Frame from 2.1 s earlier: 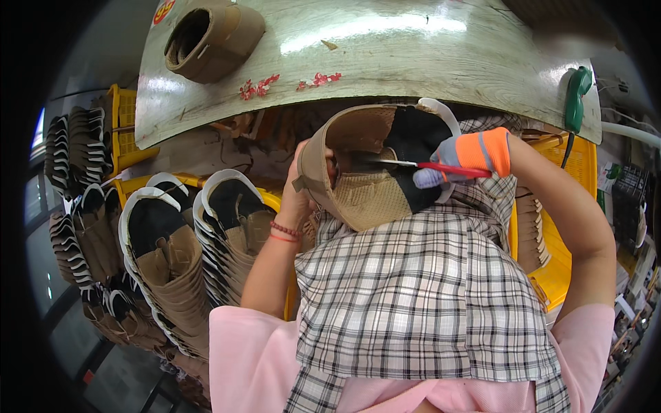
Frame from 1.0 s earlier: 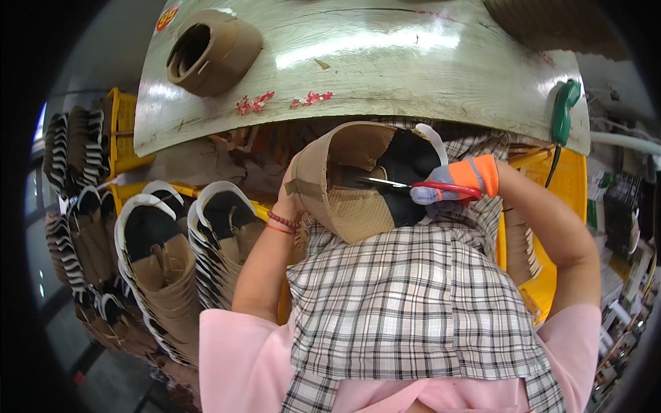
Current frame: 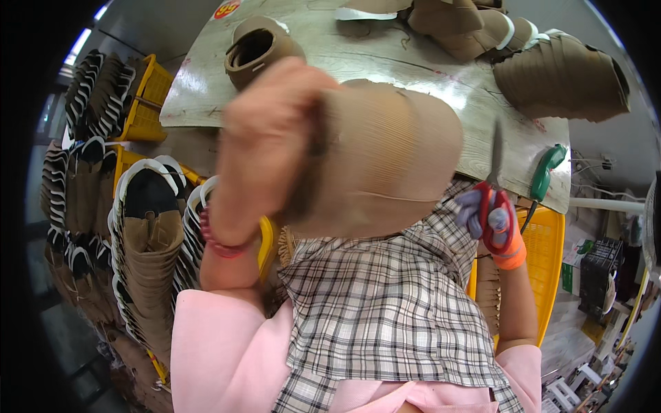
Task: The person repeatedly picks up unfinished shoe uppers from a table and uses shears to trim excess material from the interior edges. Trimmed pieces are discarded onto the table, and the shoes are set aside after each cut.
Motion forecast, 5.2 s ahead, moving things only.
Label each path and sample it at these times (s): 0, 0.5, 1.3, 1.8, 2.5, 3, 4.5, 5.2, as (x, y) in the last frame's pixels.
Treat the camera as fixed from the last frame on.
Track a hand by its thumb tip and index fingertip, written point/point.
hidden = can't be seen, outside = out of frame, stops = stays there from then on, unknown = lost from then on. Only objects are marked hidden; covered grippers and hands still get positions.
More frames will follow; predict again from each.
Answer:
red-handled shears: (493, 191) (478, 194) (466, 197) (481, 246) (493, 255) (487, 253) (456, 184) (454, 191)
brown shoe upper: (372, 160) (414, 173) (415, 175) (419, 181) (427, 185) hidden (253, 43) (278, 48)
left hand: (314, 109)/(328, 101) (418, 185)/(433, 166) (407, 196)/(416, 190) (421, 199)/(423, 197) (432, 207)/(433, 204) unknown
right hand: (500, 210)/(457, 198) (464, 191)/(458, 194) (462, 205)/(470, 194) (463, 265)/(483, 247) (480, 290)/(508, 260) (478, 286)/(503, 261) (431, 197)/(423, 188) (431, 201)/(424, 197)

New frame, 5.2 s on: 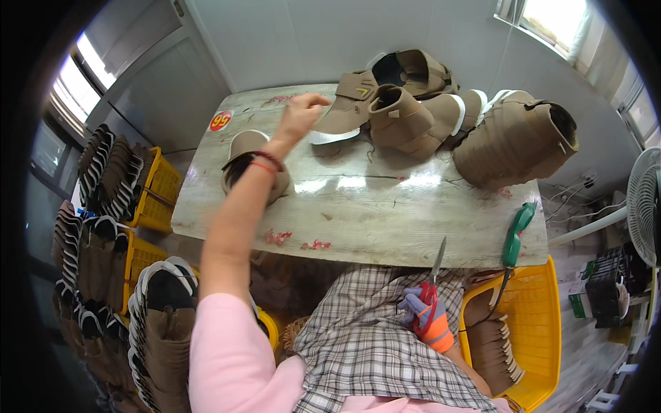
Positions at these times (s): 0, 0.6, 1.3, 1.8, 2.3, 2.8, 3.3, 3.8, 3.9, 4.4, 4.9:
red-handled shears: (431, 283) (455, 292) (407, 292) (415, 287) (379, 284) (378, 285) (456, 298) (393, 319) (391, 319) (397, 315) (383, 311)
brown shoe upper: (405, 122) (340, 112) (357, 294) (359, 296) (356, 297) (357, 298) (353, 297) (352, 305) stops
left hand: (316, 105)/(325, 100) (268, 104)/(287, 96) (301, 287)/(317, 281) (318, 284)/(324, 274) (316, 278)/(326, 273) (320, 278)/(327, 269) (307, 286)/(314, 277) (319, 322)/(321, 302) (320, 322)/(321, 303) (323, 323)/(321, 309) (319, 321)/(323, 311)
right hand: (411, 296)/(406, 292) (437, 301)/(441, 286) (413, 300)/(418, 287) (420, 295)/(424, 282) (394, 286)/(396, 277) (391, 288)/(392, 275) (440, 304)/(447, 301) (400, 325)/(404, 312) (398, 325)/(402, 312) (404, 321)/(408, 308) (392, 318)/(394, 304)

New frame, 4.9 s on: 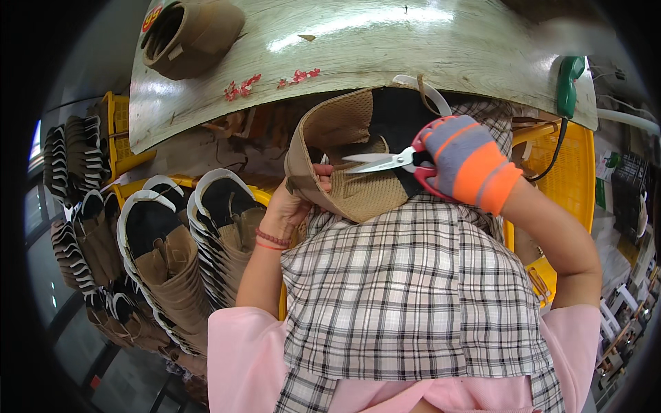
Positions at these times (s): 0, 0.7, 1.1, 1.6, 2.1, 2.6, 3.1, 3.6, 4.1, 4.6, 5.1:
red-handled shears: (409, 158) (423, 146) (410, 155) (392, 159) (386, 163) (396, 150) (398, 132) (401, 131) (390, 142) (431, 150) (426, 129)
brown shoe upper: (359, 153) (364, 157) (363, 160) (359, 157) (357, 155) (357, 155) (356, 152) (359, 153) (360, 153) (366, 151) (368, 141)
left hand: (325, 184)/(327, 169) (322, 183)/(325, 168) (328, 185)/(329, 168) (324, 182)/(326, 168) (326, 186)/(325, 171) (323, 180)/(325, 168) (291, 140)/(304, 135) (283, 139)/(300, 131) (281, 137)/(296, 130) (305, 142)/(311, 131) (336, 128)/(338, 117)
right hand: (422, 167)/(423, 147) (429, 172)/(439, 136) (421, 181)/(432, 147) (401, 195)/(419, 153) (392, 204)/(417, 164) (404, 171)/(428, 159) (376, 145)/(425, 160) (377, 145)/(427, 162) (377, 162)/(419, 157) (432, 143)/(449, 186) (431, 125)/(447, 165)

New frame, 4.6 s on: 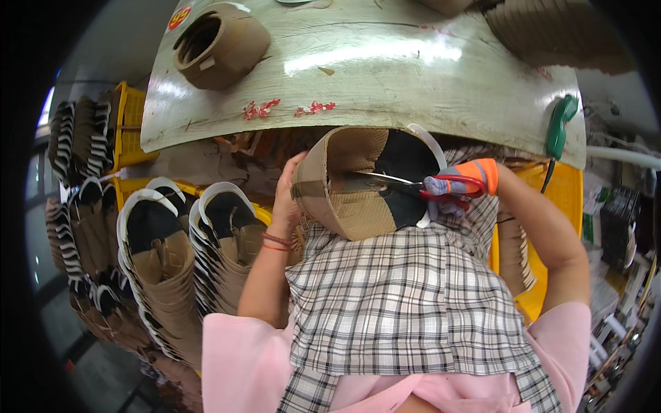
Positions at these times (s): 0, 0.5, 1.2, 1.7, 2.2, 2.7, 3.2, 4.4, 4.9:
red-handled shears: (423, 186) (421, 167) (467, 191) (455, 170) (463, 175) (464, 174) (463, 158) (404, 155) (391, 154)
brown shoe upper: (365, 183) (368, 173) (394, 149) (204, 32) (209, 45) stops
brown shoe upper: hidden outside outside outside outside outside (363, 163) (367, 171) (366, 172)
left hand: (310, 169)/(316, 159) (339, 159)/(342, 148) (354, 151)/(373, 121) (184, 12)/(189, 10) outside outside (301, 189)/(311, 157) (313, 157)/(326, 148) (318, 154)/(327, 140)
right hand: (425, 181)/(438, 220) (426, 164)/(437, 200) (468, 188)/(448, 203) (471, 173)/(441, 192) (480, 178)/(445, 198) (479, 180)/(443, 196) (459, 171)/(469, 156) (424, 163)/(427, 148) (412, 157)/(412, 143)

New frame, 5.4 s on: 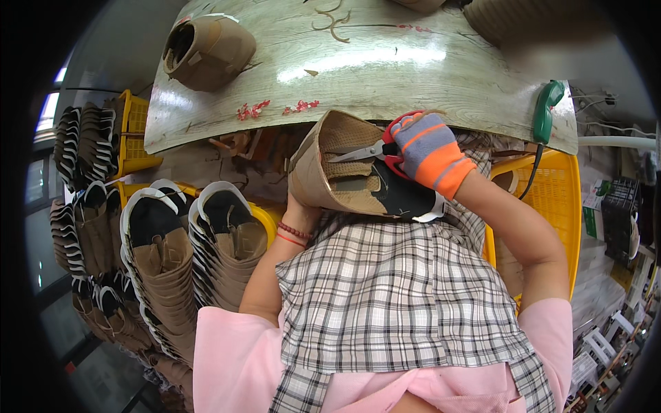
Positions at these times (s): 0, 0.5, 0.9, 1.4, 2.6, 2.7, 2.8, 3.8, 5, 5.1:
red-handled shears: (380, 150) (430, 159) (424, 170) (416, 161) (439, 178) (447, 171) (435, 178) (412, 194) (417, 187) (398, 192)
brown shoe upper: (359, 168) (359, 165) (356, 168) (356, 173) (355, 176) (355, 176) (353, 173) (358, 186) stops
left hand: (308, 153)/(319, 141) (308, 152)/(316, 140) (302, 155)/(315, 146) (302, 161)/(317, 156) (309, 161)/(318, 148) (307, 159)/(317, 147) (302, 153)/(313, 142) (326, 207)/(320, 189) (325, 207)/(324, 193) (322, 207)/(324, 196)
right hand: (401, 153)/(404, 140) (437, 168)/(444, 153) (431, 179)/(436, 165) (422, 167)/(426, 155) (442, 190)/(447, 181) (445, 185)/(452, 179) (438, 189)/(444, 180) (423, 200)/(425, 185) (425, 198)/(429, 183) (408, 198)/(409, 182)

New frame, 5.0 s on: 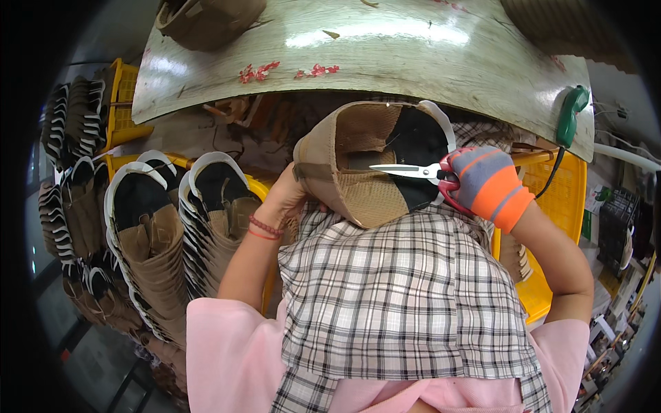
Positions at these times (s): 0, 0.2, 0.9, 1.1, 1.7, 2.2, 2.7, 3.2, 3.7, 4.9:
red-handled shears: (436, 172) (415, 175) (419, 161) (401, 172) (389, 177) (415, 154) (409, 145) (405, 144) (399, 164) (464, 157)
brown shoe upper: (370, 163) (369, 161) (365, 162) (363, 164) (362, 166) (366, 162) (362, 157) (363, 157) (363, 157) outside
left hand: (334, 185)/(332, 170) (330, 185)/(331, 172) (324, 183)/(329, 174) (325, 184)/(328, 170) (324, 186)/(327, 170) (298, 139)/(315, 137) (302, 128)/(318, 125) (290, 128)/(305, 124) (296, 126)/(312, 121) unknown
right hand: (444, 185)/(449, 170) (425, 184)/(428, 166) (422, 199)/(443, 163) (407, 204)/(425, 168) (386, 213)/(423, 187) (405, 167)/(437, 188) (387, 153)/(427, 182) (385, 151)/(428, 183) (387, 179)/(422, 173) (480, 153)/(456, 185)

